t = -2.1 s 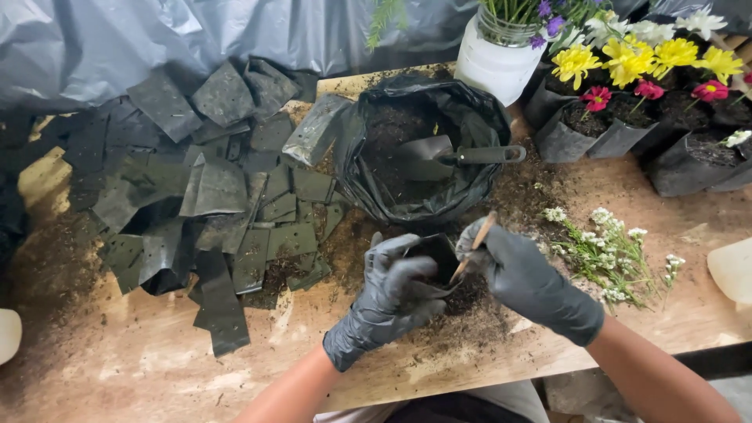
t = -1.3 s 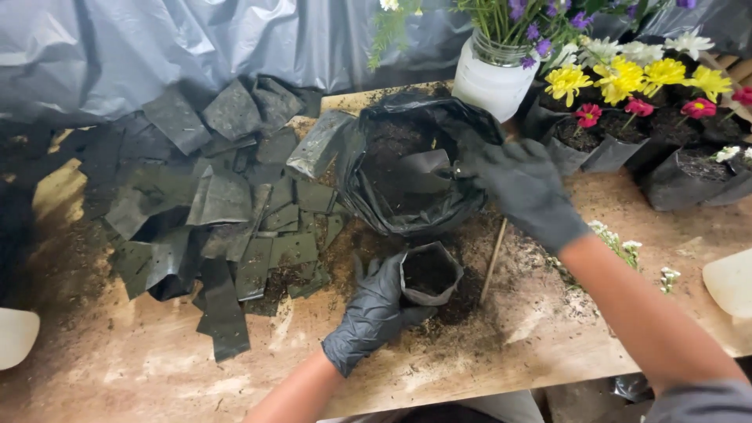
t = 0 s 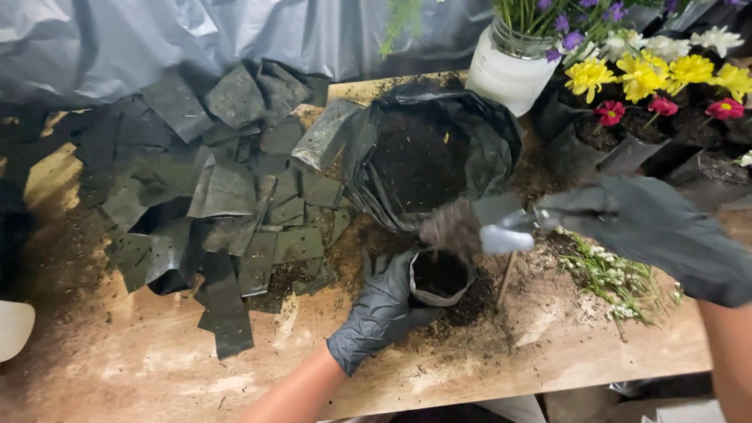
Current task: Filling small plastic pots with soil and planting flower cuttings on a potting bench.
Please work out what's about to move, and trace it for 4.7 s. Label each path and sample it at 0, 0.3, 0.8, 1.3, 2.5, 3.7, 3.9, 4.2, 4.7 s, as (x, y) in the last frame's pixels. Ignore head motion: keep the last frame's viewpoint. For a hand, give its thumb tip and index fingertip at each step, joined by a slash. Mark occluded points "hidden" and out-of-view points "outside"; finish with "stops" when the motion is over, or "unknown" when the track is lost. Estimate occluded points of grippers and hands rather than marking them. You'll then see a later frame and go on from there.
thin wooden stick: (509, 266) (509, 266) (509, 266) (509, 266) (469, 267) (465, 264) (479, 265) (502, 241) (572, 257)
metal garden trowel with dark handle: (525, 220) (525, 246) (538, 173) (473, 157) stops
left hand: (444, 314)/(426, 250) (443, 312)/(420, 247) (445, 311)/(425, 248) (448, 316)/(429, 246) (454, 314)/(436, 247) (453, 317)/(437, 246) (451, 316)/(439, 248) (459, 313)/(442, 239) (443, 312)/(435, 252)
right hand: (565, 223)/(547, 210) (563, 242)/(537, 226) (577, 180)/(547, 171) (514, 279)/(513, 266) (457, 270)/(452, 263) (448, 270)/(444, 266) (472, 275)/(461, 275) (478, 248)/(484, 248) (564, 267)/(544, 265)

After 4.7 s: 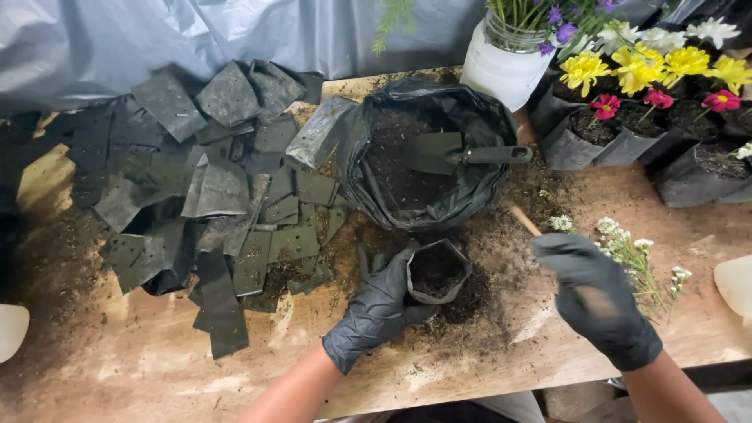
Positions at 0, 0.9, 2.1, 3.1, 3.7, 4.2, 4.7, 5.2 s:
thin wooden stick: (557, 257) (512, 261) (512, 261) (512, 261) (512, 261) (478, 234) (443, 234) (449, 265)
metal garden trowel with dark handle: (463, 155) (490, 111) (525, 233) (541, 178) (474, 165) stops
left hand: (435, 312)/(426, 251) (435, 309)/(422, 250) (440, 316)/(422, 246) (439, 310)/(423, 245) (441, 308)/(423, 248) (446, 309)/(428, 235) stops
right hand: (556, 265)/(536, 263) (487, 121)/(504, 113) (545, 234)/(538, 225) (567, 173)/(558, 179) (514, 281)/(508, 278) (475, 240)/(473, 244) (437, 240)/(435, 236) (446, 268)/(442, 269)

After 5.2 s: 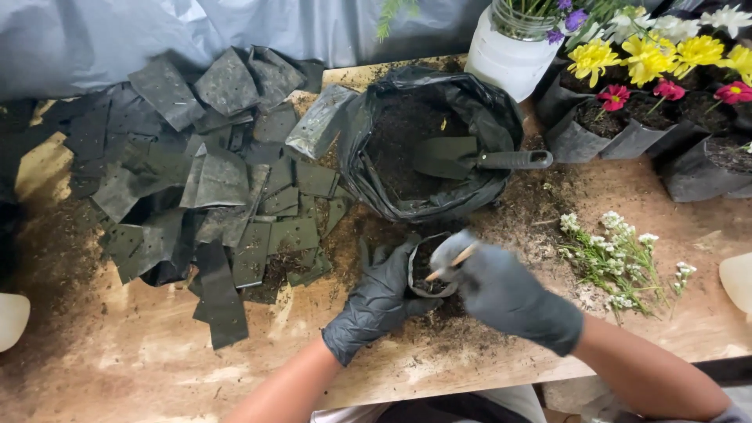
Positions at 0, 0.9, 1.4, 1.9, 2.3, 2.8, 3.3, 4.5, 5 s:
thin wooden stick: (452, 262) (485, 226) (472, 247) (513, 283) (529, 262) stops
metal garden trowel with dark handle: (477, 160) (477, 160) (477, 160) (477, 160) (477, 160) (476, 153) (448, 144) (530, 235) (573, 220)
right hand: (449, 264)/(444, 265) (466, 229)/(466, 227) (460, 245)/(464, 247) (518, 289)/(515, 290) (531, 264)/(514, 263) (483, 150)/(485, 130) (450, 143)/(449, 127) (538, 241)/(566, 247) (586, 221)/(601, 234)

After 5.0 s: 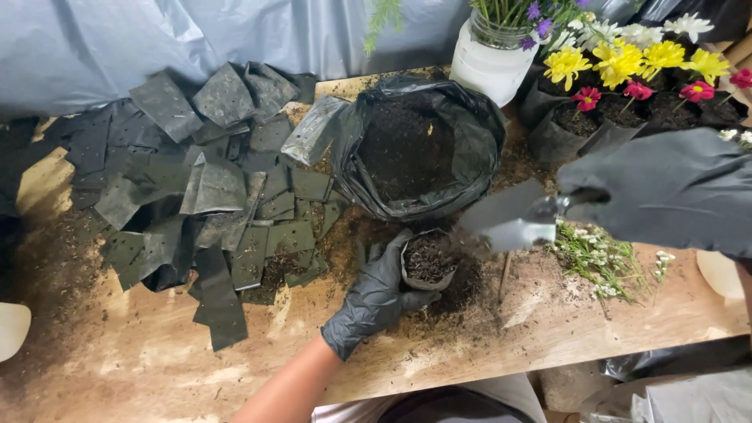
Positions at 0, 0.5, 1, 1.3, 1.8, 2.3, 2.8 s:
metal garden trowel with dark handle: (552, 207) (456, 142) (484, 176) (520, 219) (510, 147) (464, 145) (464, 145)
left hand: (437, 298)/(412, 231) (445, 296)/(422, 226) (435, 295)/(411, 234) (439, 296)/(409, 229) (443, 295)/(413, 227) (453, 294)/(427, 233) (372, 235)/(369, 231)
right hand: (565, 207)/(580, 219) (453, 150)/(457, 139) (495, 177)/(498, 182) (541, 222)/(541, 213) (507, 156)/(518, 163) (419, 307)/(428, 230) (523, 239)/(501, 217)

